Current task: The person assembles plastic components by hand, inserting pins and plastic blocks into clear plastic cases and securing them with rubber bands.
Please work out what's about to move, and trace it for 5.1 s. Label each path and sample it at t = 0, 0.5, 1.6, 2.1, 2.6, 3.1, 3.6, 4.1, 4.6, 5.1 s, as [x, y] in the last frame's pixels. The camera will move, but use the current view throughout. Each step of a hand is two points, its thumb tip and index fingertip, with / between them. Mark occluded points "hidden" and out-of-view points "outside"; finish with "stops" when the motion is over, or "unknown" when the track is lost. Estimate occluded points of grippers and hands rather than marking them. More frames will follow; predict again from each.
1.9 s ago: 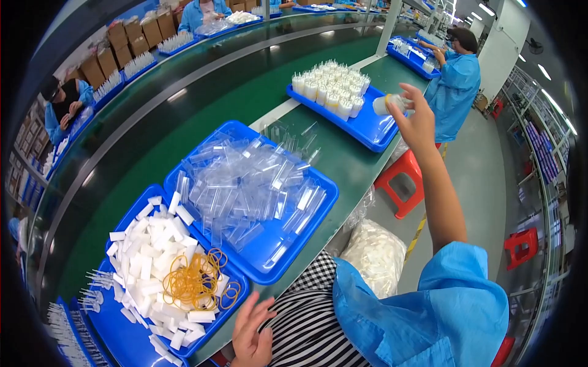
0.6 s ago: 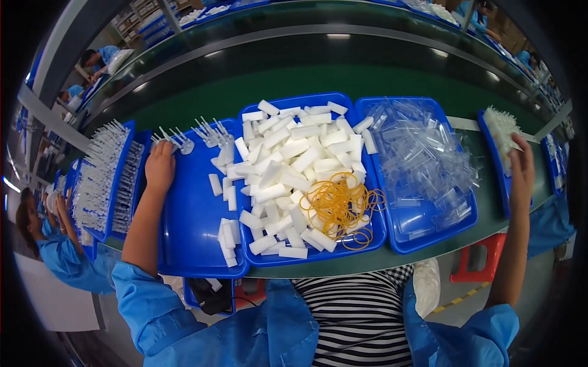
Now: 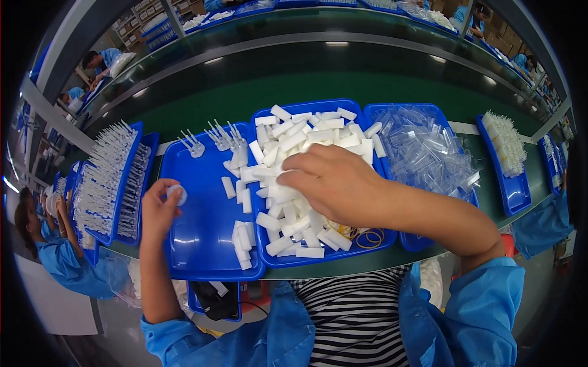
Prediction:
plastic pin holder with round base: [175, 195] [188, 240] [201, 267] [213, 269] [195, 285] [175, 282] [188, 282] [194, 282] [193, 283] [155, 274]
white foam block: hidden hidden [255, 229] [259, 258] [234, 283] [220, 273] [242, 273] [250, 275] [256, 279] [197, 268]
white foam block: hidden hidden [217, 228] [217, 228] [217, 228] [231, 232] [233, 233] [233, 245] [236, 275] [183, 271]
left hand: [179, 190]/[176, 182] [195, 243]/[188, 234] [234, 280]/[230, 265] [247, 279]/[241, 266] [240, 298]/[231, 288] [213, 294]/[205, 284] [234, 294]/[229, 286] [237, 291]/[235, 283] [244, 295]/[239, 284] [195, 288]/[185, 282]
right hand: [307, 196]/[292, 182] [250, 247]/[246, 244] [268, 228]/[253, 219] [271, 257]/[258, 249] [246, 278]/[229, 266] [240, 227]/[234, 225] [245, 235]/[234, 225] [248, 243]/[241, 234] [247, 270]/[243, 264] [234, 249]/[220, 245]

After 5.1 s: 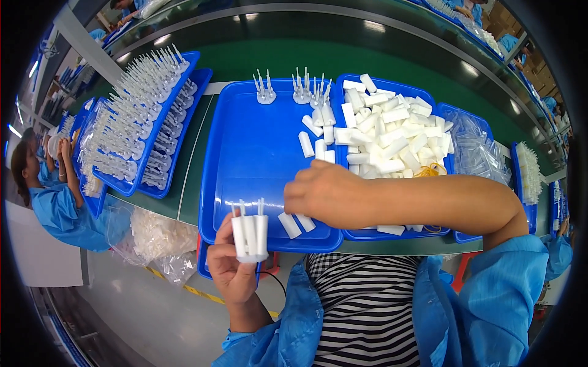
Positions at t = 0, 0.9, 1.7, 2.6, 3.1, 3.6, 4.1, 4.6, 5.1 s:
plastic pin holder with round base: [251, 250] [297, 261] [309, 258] [304, 261] [222, 237] [287, 258] [331, 260] [371, 260] [348, 268]
white foam block: [261, 235] [315, 251] [327, 250] hidden hidden hidden hidden hidden hidden
white foam block: [240, 237] [305, 250] [319, 247] [326, 254] hidden hidden hidden hidden hidden
white foam block: [306, 221] [308, 197] [321, 219] [310, 253] [212, 221] [293, 247] [345, 252] [385, 262] hidden
white foam block: [289, 225] [289, 225] [289, 225] [289, 225] [289, 225] [303, 193] [352, 213] [408, 237] [364, 259]
left hand: [256, 260]/[241, 251] [293, 274]/[290, 262] [306, 272]/[307, 257] [299, 266]/[291, 249] [220, 253]/[206, 241] [281, 272]/[277, 259] [324, 278]/[326, 264] [365, 279]/[375, 275] [346, 280]/[335, 261]
right hand: [306, 216]/[290, 209] [321, 196]/[310, 189] [339, 216]/[325, 208] [318, 243]/[308, 238] [278, 213]/[256, 193] [317, 191]/[311, 183] [367, 213]/[365, 207] [417, 229]/[417, 224] [369, 257]/[365, 254]

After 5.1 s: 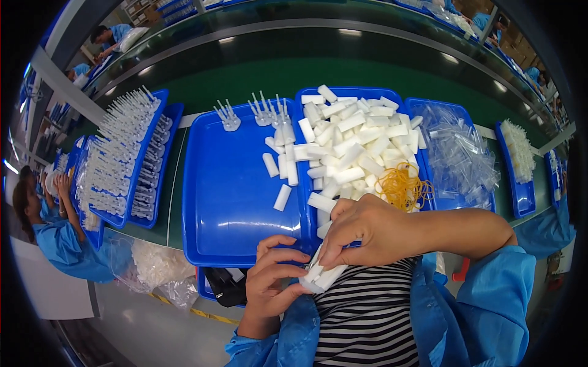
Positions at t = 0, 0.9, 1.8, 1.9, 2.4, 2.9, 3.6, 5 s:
plastic pin holder with round base: [317, 279] [305, 272] [414, 259] [420, 256] [439, 254] [448, 244] [430, 250] [427, 241]
white foam block: [323, 271] [313, 264] [441, 253] [446, 249] hidden hidden hidden hidden
white foam block: [282, 197] [298, 209] [447, 222] [448, 220] [453, 245] [451, 244] [431, 257] hidden
left hand: [316, 291]/[304, 273] [309, 288]/[301, 278] [409, 280]/[414, 269] [415, 275]/[421, 265] [434, 267]/[437, 249] [439, 260]/[446, 236] [427, 265]/[437, 248] [426, 249]/[433, 234]
right hand: [333, 268]/[326, 265] [310, 203]/[301, 198] [449, 230]/[442, 220] [449, 223]/[443, 211] [454, 244]/[451, 237] [457, 250]/[460, 236] [455, 256]/[461, 242] [463, 241]/[464, 225]

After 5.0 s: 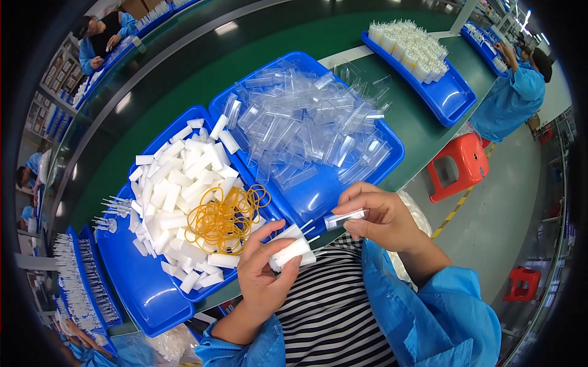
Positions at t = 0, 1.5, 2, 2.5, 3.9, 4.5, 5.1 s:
plastic pin holder with round base: [291, 251] [290, 253] [293, 253] [297, 254] [321, 259] [317, 260] [291, 259]
clear plastic case: [345, 219] [326, 239] [324, 240] [333, 238] [333, 264] [330, 269] [302, 266]
left hand: [298, 259]/[294, 241] [294, 253]/[293, 243] [297, 250]/[294, 242] [299, 253]/[294, 246] [311, 282]/[300, 261] [321, 277]/[314, 243] [289, 263]/[289, 245]
right hand: [344, 229]/[335, 209] [321, 247]/[317, 230] [322, 245]/[319, 231] [327, 245]/[323, 229] [350, 262]/[350, 245] [335, 277]/[335, 260] [314, 199]/[308, 189]

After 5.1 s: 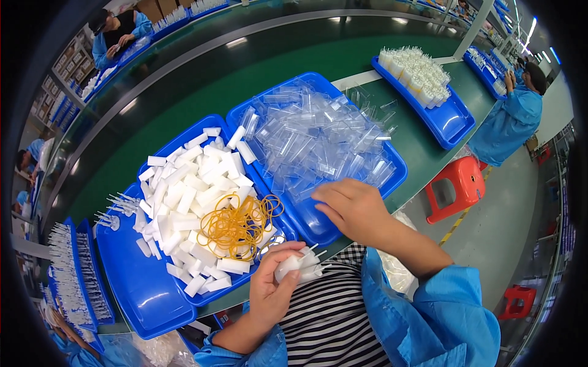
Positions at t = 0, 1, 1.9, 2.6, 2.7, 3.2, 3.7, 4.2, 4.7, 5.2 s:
clear plastic case: hidden [341, 237] [328, 245] [325, 250] [327, 249] [326, 251] [324, 252] [323, 256] [326, 256] [311, 277]
left hand: [296, 271]/[298, 253] [304, 269]/[297, 254] [307, 267]/[300, 252] [304, 266]/[297, 252] [304, 266]/[296, 252] [306, 264]/[297, 253] [300, 263]/[296, 257] [298, 263]/[294, 257] [302, 271]/[292, 255] [319, 301]/[283, 263]
right hand: [322, 211]/[319, 201] [339, 243]/[334, 222] [333, 246]/[324, 228] [331, 250]/[325, 237] [333, 250]/[326, 236] [332, 252]/[330, 236] [328, 255]/[326, 238] [325, 262]/[327, 242] [328, 265]/[334, 246] [316, 284]/[323, 265]

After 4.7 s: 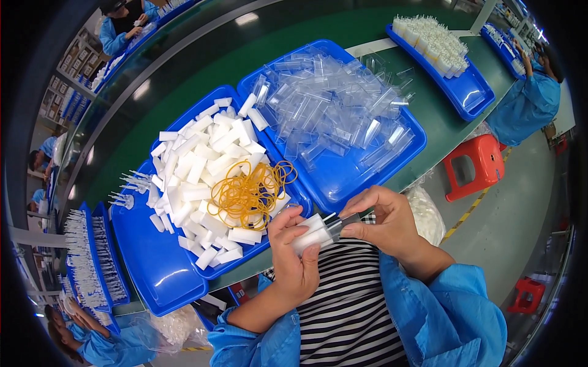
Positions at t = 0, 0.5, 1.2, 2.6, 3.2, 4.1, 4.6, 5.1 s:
clear plastic case: [341, 226] [324, 248] [319, 245] hidden hidden hidden hidden hidden
clear plastic case: hidden hidden hidden [334, 225] [328, 245] [346, 224] stops
left hand: [316, 242]/[304, 224] [332, 275]/[293, 231] [318, 248]/[314, 219] [308, 240]/[301, 223] [320, 245]/[315, 227] stops
right hand: [342, 235]/[350, 215] [329, 256]/[337, 235] [331, 250]/[332, 241] [334, 239]/[329, 221] [334, 252]/[327, 238] [342, 236]/[336, 213] [341, 235]/[337, 214] [341, 237]/[338, 218]

